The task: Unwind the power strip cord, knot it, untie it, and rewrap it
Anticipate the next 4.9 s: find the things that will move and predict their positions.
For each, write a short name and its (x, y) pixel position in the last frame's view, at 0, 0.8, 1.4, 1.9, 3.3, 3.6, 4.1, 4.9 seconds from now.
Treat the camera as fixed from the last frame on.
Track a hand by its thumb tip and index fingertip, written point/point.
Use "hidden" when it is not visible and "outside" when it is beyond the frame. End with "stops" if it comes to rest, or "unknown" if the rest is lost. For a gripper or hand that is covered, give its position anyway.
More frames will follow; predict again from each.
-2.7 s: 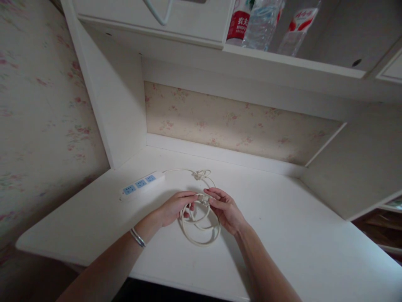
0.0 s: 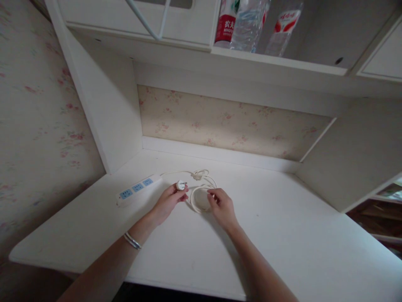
left hand: (189, 190)/(189, 189) (183, 185)/(186, 185) (194, 197)/(194, 204) (198, 200)/(202, 192) (176, 181)/(182, 188) (166, 177)/(174, 178) (173, 182)/(178, 186) (191, 196)/(192, 205)
right hand: (210, 196)/(207, 193) (201, 201)/(198, 202) (199, 205)/(194, 198) (200, 196)/(194, 206) (237, 182)/(232, 184) (215, 190)/(214, 195) (207, 192)/(205, 191) (214, 190)/(211, 190)

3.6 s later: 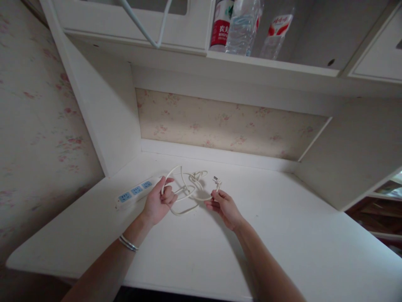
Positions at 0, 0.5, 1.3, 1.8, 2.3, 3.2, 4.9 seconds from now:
left hand: (165, 179)/(173, 180) (172, 184)/(177, 188) (190, 198)/(191, 206) (189, 198)/(182, 179) (191, 202)/(193, 199) (157, 177)/(161, 181) (198, 173)/(197, 174)
right hand: (214, 192)/(213, 196) (206, 193)/(204, 192) (213, 191)/(210, 191) (213, 190)/(212, 195) (212, 190)/(211, 195) (221, 187)/(219, 188) (287, 165)/(289, 162)

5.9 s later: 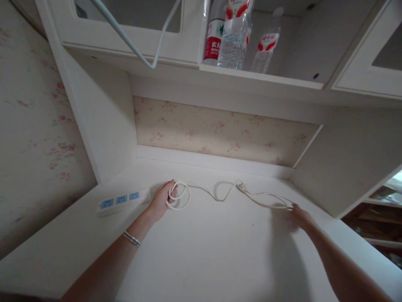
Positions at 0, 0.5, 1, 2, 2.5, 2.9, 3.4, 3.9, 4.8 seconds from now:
white power strip with cord: (122, 200) (119, 201) (118, 204) (118, 202) (118, 204) (117, 205) (116, 205) (122, 202) (148, 195)
left hand: (175, 181)/(177, 189) (175, 189)/(180, 198) (183, 204)/(189, 210) (177, 192)/(180, 199) (177, 195)/(184, 197) (191, 209)/(193, 218) (193, 215)/(194, 221) (183, 198)/(183, 203) (176, 198)/(175, 195)

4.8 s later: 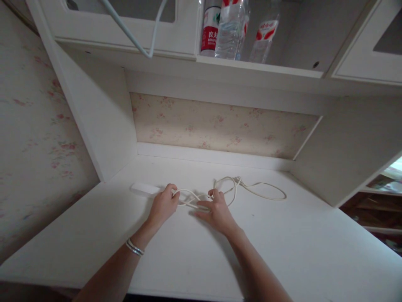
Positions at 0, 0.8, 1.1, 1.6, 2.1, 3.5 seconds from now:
white power strip with cord: (151, 190) (150, 191) (174, 192) (187, 199) (195, 197) (136, 165)
left hand: (178, 192)/(177, 190) (184, 192)/(182, 191) (177, 187)/(178, 187) (168, 189)/(169, 189) (193, 207)/(191, 185) (141, 170)/(131, 166)
right hand: (198, 210)/(199, 204) (183, 212)/(184, 216) (203, 195)/(202, 203) (227, 185)/(222, 194) (231, 184)/(227, 187) unknown

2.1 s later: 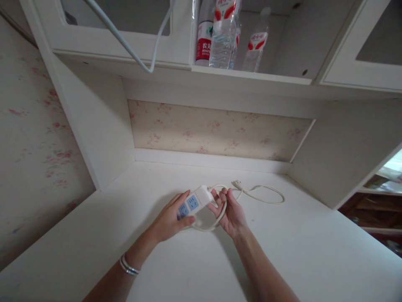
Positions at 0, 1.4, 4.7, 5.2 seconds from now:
white power strip with cord: (193, 204) (133, 171) (123, 179) (164, 184)
left hand: (191, 214)/(189, 191) (139, 177)/(128, 173) (127, 186)/(118, 187) (162, 193)/(160, 183)

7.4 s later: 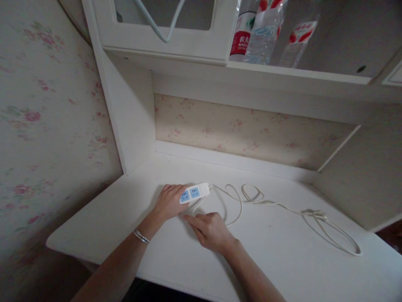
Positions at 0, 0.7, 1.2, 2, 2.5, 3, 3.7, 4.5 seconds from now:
white power strip with cord: (190, 195) (199, 213) (203, 218) (193, 196) (190, 193) (197, 205) (189, 196) (186, 193)
left hand: (187, 201)/(191, 189) (200, 229)/(202, 206) (204, 232)/(204, 210) (197, 203)/(195, 181) (195, 200)/(193, 178) (200, 212)/(204, 191) (189, 199)/(193, 179) (185, 196)/(188, 180)
right hand: (195, 225)/(183, 218) (219, 197)/(218, 196) (222, 192)/(222, 199) (206, 202)/(206, 208) (202, 208)/(204, 214) (213, 209)/(209, 207) (203, 208)/(205, 214) (198, 213)/(200, 216)

